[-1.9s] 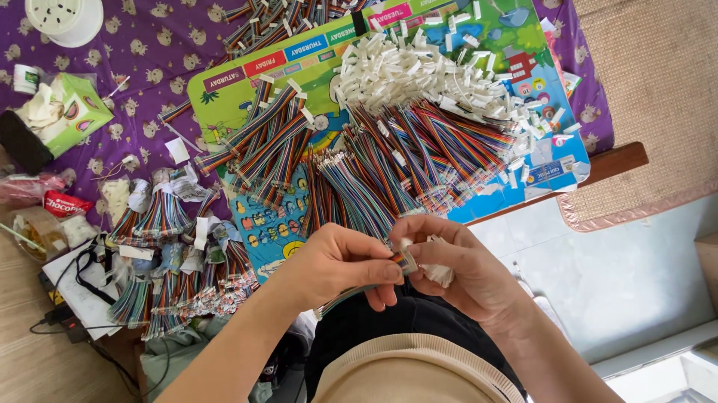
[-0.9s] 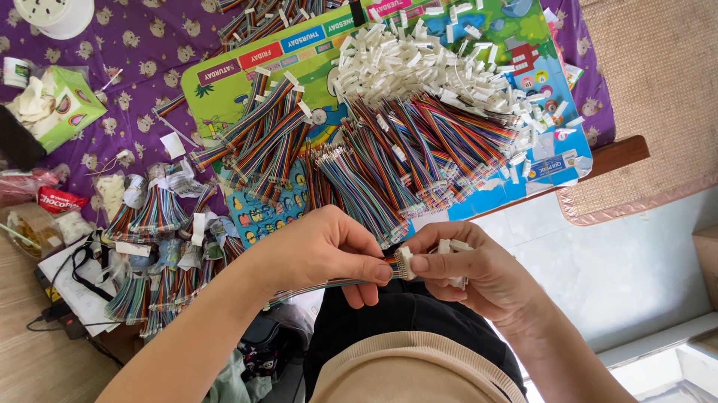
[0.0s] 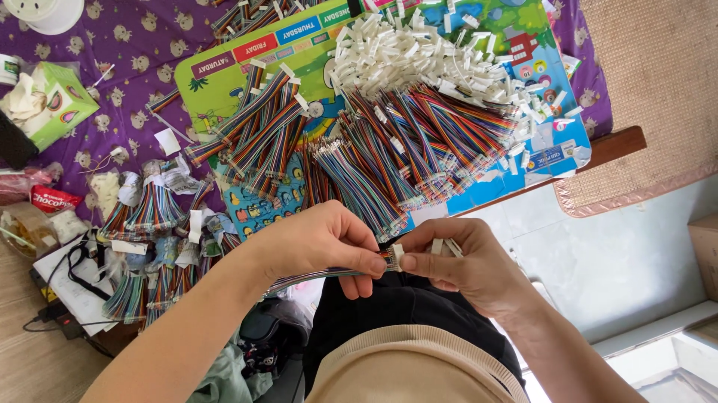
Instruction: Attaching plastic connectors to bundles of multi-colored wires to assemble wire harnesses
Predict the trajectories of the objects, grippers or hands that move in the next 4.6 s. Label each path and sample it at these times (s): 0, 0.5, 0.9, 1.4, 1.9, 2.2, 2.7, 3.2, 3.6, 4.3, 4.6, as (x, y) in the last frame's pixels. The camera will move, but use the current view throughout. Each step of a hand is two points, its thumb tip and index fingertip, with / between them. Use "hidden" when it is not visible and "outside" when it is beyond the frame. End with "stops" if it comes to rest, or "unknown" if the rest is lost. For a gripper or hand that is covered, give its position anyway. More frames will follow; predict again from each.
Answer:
rainbow ribbon cable: (331, 272) (377, 258) (379, 258) (372, 253) (371, 242) (337, 236) (337, 244) (281, 122) stops
white plastic connector: (398, 257) (394, 259) (397, 252) (407, 251) (405, 240) (405, 237) (405, 240) (327, 118) stops
handful of white plastic connectors: (447, 249) (440, 253) (441, 250) (448, 250) (445, 250) (446, 249) (445, 253) (461, 242) (455, 252) (445, 273) (451, 253)
left hand: (385, 269)/(383, 275) (385, 268)/(380, 278) (383, 260)/(377, 282) (390, 262)/(372, 278) (386, 246)/(390, 247) (386, 245)/(377, 244) (394, 250)/(383, 251) (370, 174)/(359, 164) (403, 219)/(394, 213) (421, 227)/(423, 222) (418, 237)/(432, 225)
right hand: (402, 264)/(399, 252) (393, 265)/(393, 253) (398, 257)/(400, 251) (405, 254)/(406, 248) (400, 244)/(399, 237) (406, 239)/(410, 235) (407, 242)/(410, 238) (450, 204)/(430, 217) (413, 214)/(405, 222) (415, 245)/(401, 249) (415, 243)/(409, 253)

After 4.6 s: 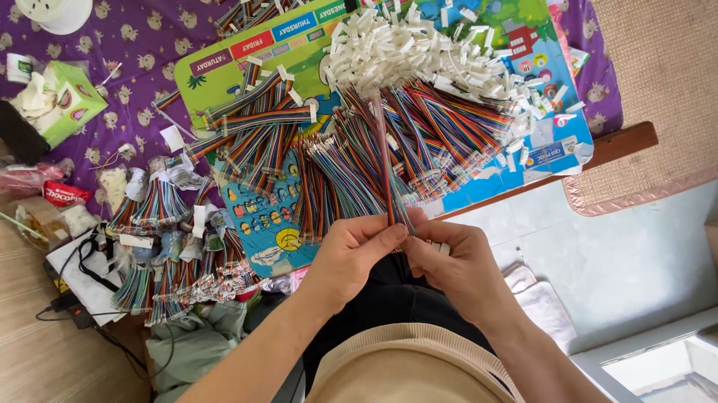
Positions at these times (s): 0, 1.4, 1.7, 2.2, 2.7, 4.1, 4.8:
rainbow ribbon cable: (387, 168) (379, 275) (380, 277) (378, 281) (376, 286) (357, 271) (334, 275)
white plastic connector: hidden hidden hidden hidden hidden (405, 230) (408, 252)
handful of white plastic connectors: (440, 249) (452, 233) (447, 253) (454, 236) (446, 251) (445, 249) (457, 255)
left hand: (404, 232)/(420, 220) (413, 244)/(388, 271) (409, 247)/(408, 264) (410, 252)/(409, 269) (408, 257)/(406, 270) (394, 249)/(400, 252) (389, 270)/(390, 276)
right hand: (403, 238)/(397, 248) (407, 214)/(400, 228) (411, 220)/(400, 234) (405, 223)/(402, 233) (406, 223)/(394, 227) (413, 230)/(403, 218) (417, 260)/(405, 243)

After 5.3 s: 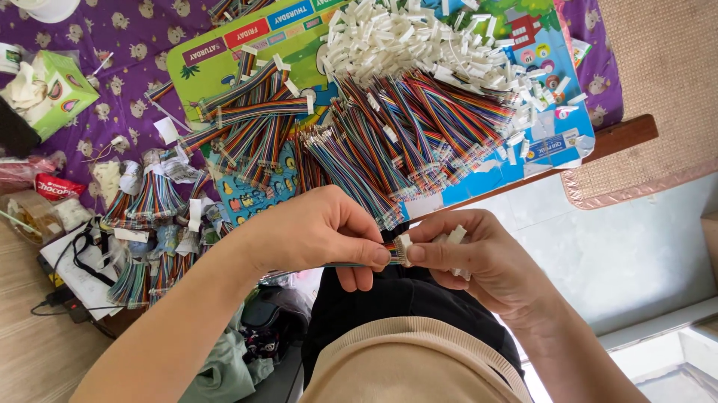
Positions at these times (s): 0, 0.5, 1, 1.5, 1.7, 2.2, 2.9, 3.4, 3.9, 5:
rainbow ribbon cable: (334, 264) (334, 261) (336, 267) (371, 244) (374, 255) (367, 243) (363, 250) (234, 82) stops
rainbow ribbon cable: hidden hidden hidden hidden hidden hidden hidden hidden (369, 153) (362, 201)
white plastic connector: (406, 249) (405, 246) (397, 249) (395, 244) (391, 249) (399, 240) (381, 247) (268, 50) stops
handful of white plastic connectors: (454, 244) (449, 239) (443, 243) (441, 245) (435, 251) (443, 247) (424, 251) hidden hidden (437, 259)
left hand: (385, 260)/(387, 269) (387, 261)/(391, 269) (386, 263)/(388, 271) (387, 252)/(393, 272) (374, 260)/(375, 285) (389, 258)/(383, 280) (368, 251)/(370, 274) (400, 204)/(373, 187) (372, 189)/(377, 197) (364, 173)/(380, 174)
right hand: (412, 255)/(404, 242) (406, 255)/(405, 243) (399, 256)/(398, 243) (397, 249)/(394, 238) (391, 253)/(390, 240) (401, 248)/(399, 238) (381, 253)/(382, 239) (425, 185)/(419, 193) (394, 190)/(396, 194) (395, 259)/(399, 275)

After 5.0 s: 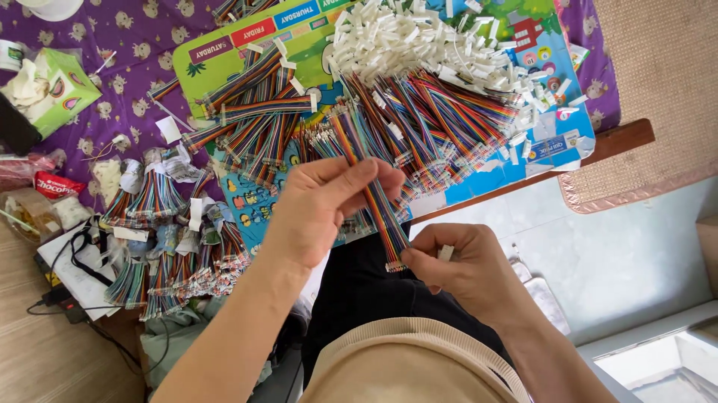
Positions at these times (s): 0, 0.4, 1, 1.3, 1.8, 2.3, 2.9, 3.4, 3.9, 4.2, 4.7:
rainbow ribbon cable: (372, 195) (375, 212) (380, 263) (378, 264) (386, 260) (375, 273) (379, 228) (361, 263) (356, 262) (361, 266) (344, 272)
handful of white plastic connectors: (445, 253) (445, 274) (468, 236) (459, 254) (465, 252) (459, 245) (446, 238) (432, 245) (445, 254) (452, 252) (461, 254)
left hand: (376, 165)/(391, 168) (364, 146)/(382, 144) (415, 232)/(415, 248) (414, 231)/(400, 255) (415, 232)/(417, 241) (415, 239)/(421, 248) (392, 223)/(401, 227) (393, 243)/(401, 246) (396, 242)/(401, 243) (402, 256)/(406, 260) (397, 266)/(397, 273)
right hand: (404, 253)/(408, 270) (400, 281)/(395, 292) (419, 202)/(407, 213) (428, 202)/(401, 200) (427, 206)/(413, 215) (413, 210)/(395, 209) (441, 217)/(417, 202) (408, 212)/(402, 211) (419, 222)/(400, 220) (418, 240)/(403, 224) (420, 250)/(410, 232)

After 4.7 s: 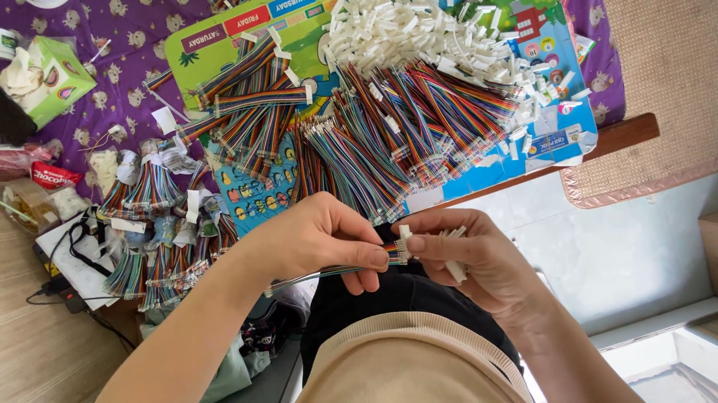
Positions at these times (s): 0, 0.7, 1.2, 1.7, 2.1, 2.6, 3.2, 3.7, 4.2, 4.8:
rainbow ribbon cable: (334, 270) (330, 267) (319, 267) (379, 238) (376, 256) (346, 256) (339, 274) (372, 262) (356, 246) (335, 233)
white plastic connector: (405, 240) (404, 248) (397, 247) (400, 237) (397, 253) (401, 247) (396, 257) (393, 255) (393, 243) (400, 232)
handful of white plastic connectors: (454, 253) (456, 255) (446, 245) (445, 237) (439, 253) (448, 251) (446, 260) (440, 254) (439, 249) (444, 252)
left hand: (388, 265)/(388, 272) (385, 261)/(386, 268) (379, 257)/(381, 263) (389, 252)/(391, 260) (386, 259)/(388, 276) (376, 233)/(378, 250) (378, 245)/(372, 263) (382, 240)/(373, 256) (372, 252)/(368, 271) (388, 245)/(380, 225)
right hand: (412, 249)/(403, 230) (415, 259)/(404, 234) (402, 254)/(397, 236) (401, 243)/(401, 233) (392, 260)/(393, 250) (399, 254)/(397, 243) (401, 261)/(397, 252) (394, 260)/(391, 250) (394, 252)/(394, 240) (404, 233)/(410, 230)

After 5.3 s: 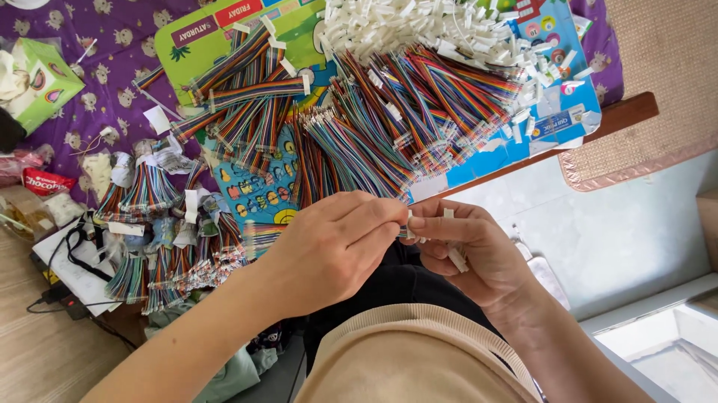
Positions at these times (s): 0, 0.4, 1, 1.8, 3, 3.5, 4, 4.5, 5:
rainbow ribbon cable: (325, 232) (321, 208) (233, 101) stops
rainbow ribbon cable: hidden hidden hidden (406, 130) (390, 248) (395, 245) (391, 251) (380, 232) (379, 244)
white plastic connector: (409, 223) (391, 198) (242, 154) stops
handful of white plastic connectors: (453, 244) (450, 233) (448, 228) (446, 220) (490, 222) (485, 225) (479, 232) (467, 224) (449, 223)
left hand: (396, 235)/(399, 228) (362, 200)/(380, 203) (365, 190)/(357, 194) (413, 201)/(419, 195) (428, 217)/(433, 221) (426, 222)/(431, 225) (424, 223)/(429, 226) (411, 207)/(417, 218) (410, 228)/(417, 226)
right hand: (412, 224)/(417, 227) (410, 214)/(405, 210) (407, 183)/(411, 180) (403, 219)/(397, 230) (445, 180)/(467, 228) (434, 181)/(444, 218) (435, 181)/(447, 226) (474, 169)/(408, 171) (431, 200)/(392, 174)

